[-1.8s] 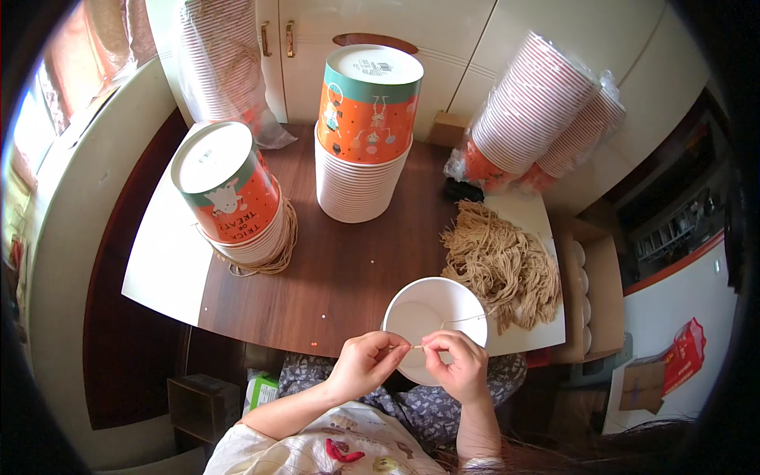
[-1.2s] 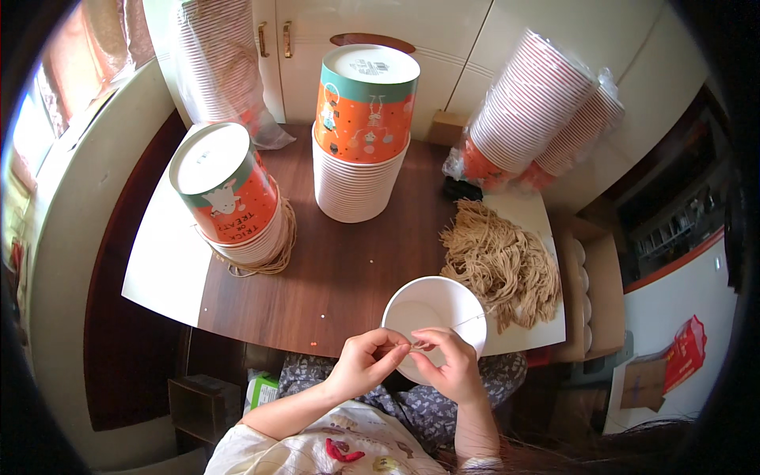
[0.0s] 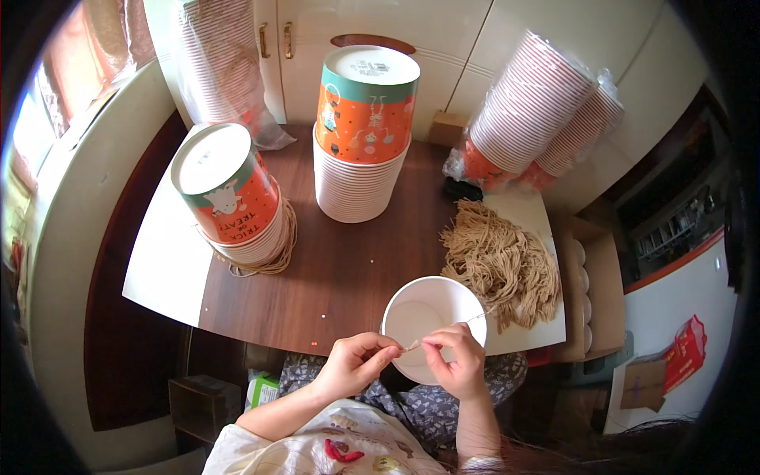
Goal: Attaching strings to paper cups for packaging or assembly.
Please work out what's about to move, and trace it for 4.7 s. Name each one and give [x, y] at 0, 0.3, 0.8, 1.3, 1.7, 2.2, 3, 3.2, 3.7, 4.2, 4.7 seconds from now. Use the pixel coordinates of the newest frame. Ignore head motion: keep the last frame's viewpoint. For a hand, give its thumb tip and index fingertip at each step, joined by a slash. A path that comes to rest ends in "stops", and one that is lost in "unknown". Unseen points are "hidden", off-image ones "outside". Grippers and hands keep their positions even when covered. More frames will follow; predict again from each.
piece of twine: [416, 344] [415, 345] [428, 338] [427, 338] [431, 339] [420, 338] [431, 346] [429, 347] [431, 340] [432, 339] [437, 331]
left hand: [393, 351]/[397, 351] [395, 351]/[398, 347] [402, 358]/[402, 354] [398, 362]/[399, 360] [401, 366]/[402, 362] [396, 351]/[403, 347] [408, 352]/[413, 357] [409, 352]/[410, 354] [416, 357]/[415, 350] [423, 350]/[418, 342] [407, 353]/[401, 346]
right hand: [423, 344]/[430, 337] [406, 362]/[408, 352] [416, 347]/[415, 344] [419, 341]/[419, 346] [424, 340]/[421, 344] [399, 362]/[401, 358] [402, 371]/[408, 372] [418, 363]/[426, 360] [439, 335]/[441, 332] [435, 337]/[438, 334] [459, 313]/[461, 315]

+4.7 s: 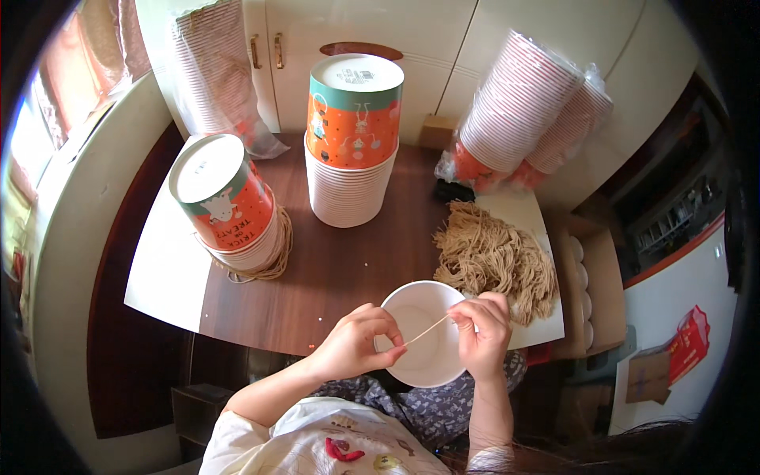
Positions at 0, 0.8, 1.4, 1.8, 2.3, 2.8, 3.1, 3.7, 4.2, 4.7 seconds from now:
orange and teal paper bucket: [425, 334] [431, 333] [432, 333] [437, 334] [441, 334] [439, 337] [384, 330] [65, 156] [146, 139] [186, 144]
piece of twine: [430, 329] [447, 321] [452, 326] [450, 333] [405, 355] [488, 323] [460, 282] [288, 244] [185, 215] hidden
left hand: [400, 351]/[395, 345] [381, 355]/[376, 347] [384, 350]/[382, 341] [389, 351]/[385, 343] [390, 326]/[376, 330] [385, 324]/[378, 331] [326, 326]/[316, 328] [118, 222]/[108, 245] [161, 192]/[154, 199] [185, 196]/[177, 200]
right hand: [451, 311]/[452, 312] [507, 293]/[509, 294] [514, 301]/[512, 303] [525, 305]/[521, 309] [442, 404]/[451, 388] [414, 394]/[406, 381] [395, 377]/[395, 361] [236, 278]/[213, 256] [229, 258]/[216, 234] [269, 250]/[262, 231]

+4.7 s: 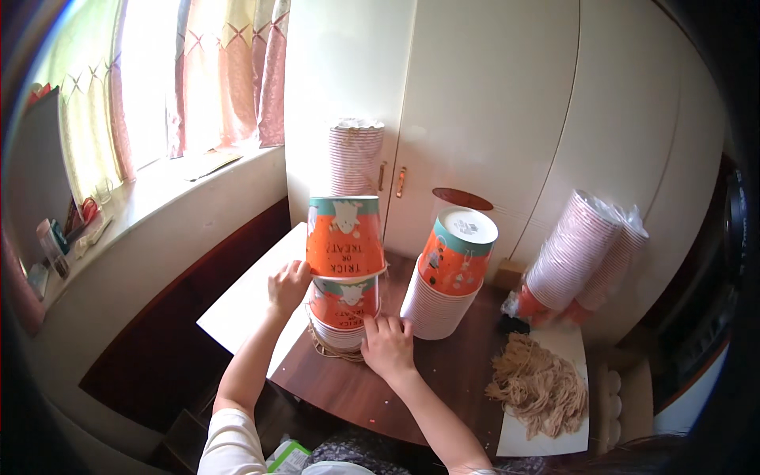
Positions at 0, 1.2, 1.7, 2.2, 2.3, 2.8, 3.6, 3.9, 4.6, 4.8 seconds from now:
orange and teal paper bucket: [346, 239] [346, 280] [354, 283] stops
orange and teal paper bucket: [457, 252] [457, 252] [457, 252] [457, 252] [457, 252] [458, 250] [483, 222] [470, 419] [463, 420] [463, 420]
left hand: [307, 271]/[301, 271] [335, 295]/[338, 266] [363, 316]/[370, 280] outside [425, 422]/[407, 441] [461, 246]/[462, 238] [416, 236]/[412, 237] [415, 398]/[417, 405] [410, 433]/[412, 422] [404, 432]/[406, 424]
right hand: [367, 335]/[368, 319] [354, 386]/[355, 374] [415, 413]/[410, 394] unknown

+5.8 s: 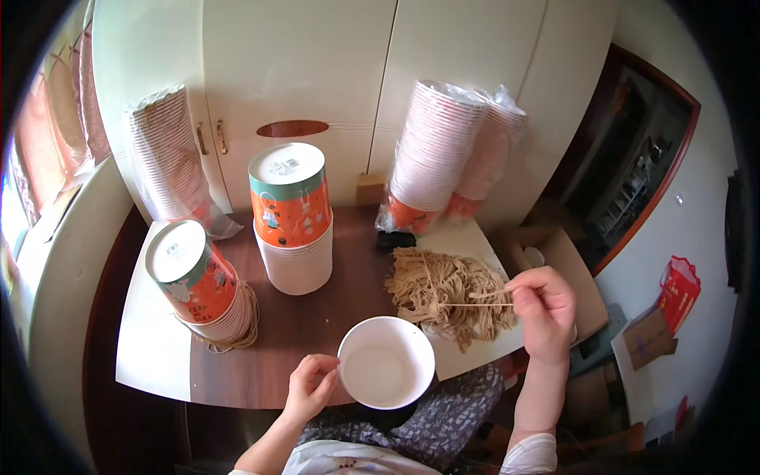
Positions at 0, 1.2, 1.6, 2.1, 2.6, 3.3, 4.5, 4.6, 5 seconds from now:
orange and teal paper bucket: [386, 363] [395, 382] [396, 395] stops
piece of twine: [463, 305] [376, 407] [365, 419] [421, 415] stops
left hand: [335, 372]/[336, 364] [352, 398]/[341, 410] [350, 417]/[341, 426] [351, 418]/[344, 424] unknown
right hand: [505, 293]/[501, 290] [381, 408]/[380, 404] [367, 423]/[368, 417] [361, 424]/[362, 420] [360, 426]/[365, 423] [358, 426]/[365, 425] [359, 429]/[368, 428] [359, 429]/[367, 427] [355, 428]/[361, 424]

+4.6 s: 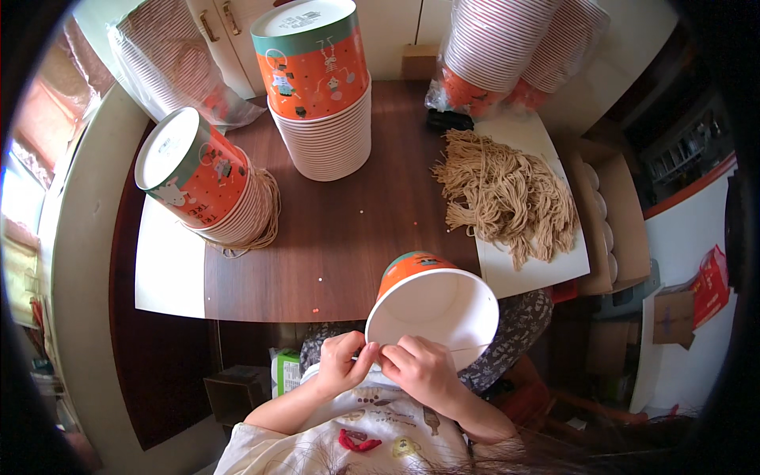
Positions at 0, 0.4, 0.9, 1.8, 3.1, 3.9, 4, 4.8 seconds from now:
orange and teal paper bucket: [431, 312] [430, 313] [431, 313] [434, 313] [428, 281] [394, 304] stops
piece of twine: [458, 349] [457, 348] [458, 351] [459, 349] [394, 318] [379, 272] [379, 273] [380, 280]
left hand: [376, 344]/[365, 351] [374, 343]/[366, 350] [376, 344]/[366, 350] [377, 349]/[375, 342] [324, 336]/[320, 336] [373, 274]/[364, 265] [372, 275]/[363, 266] [357, 289]/[362, 287]
right hand: [385, 357]/[395, 358] [380, 356]/[388, 352] [378, 360]/[382, 350] [391, 358]/[387, 344] [399, 339]/[410, 308] [389, 297]/[381, 266] [386, 295]/[379, 263] [396, 265]/[395, 241]

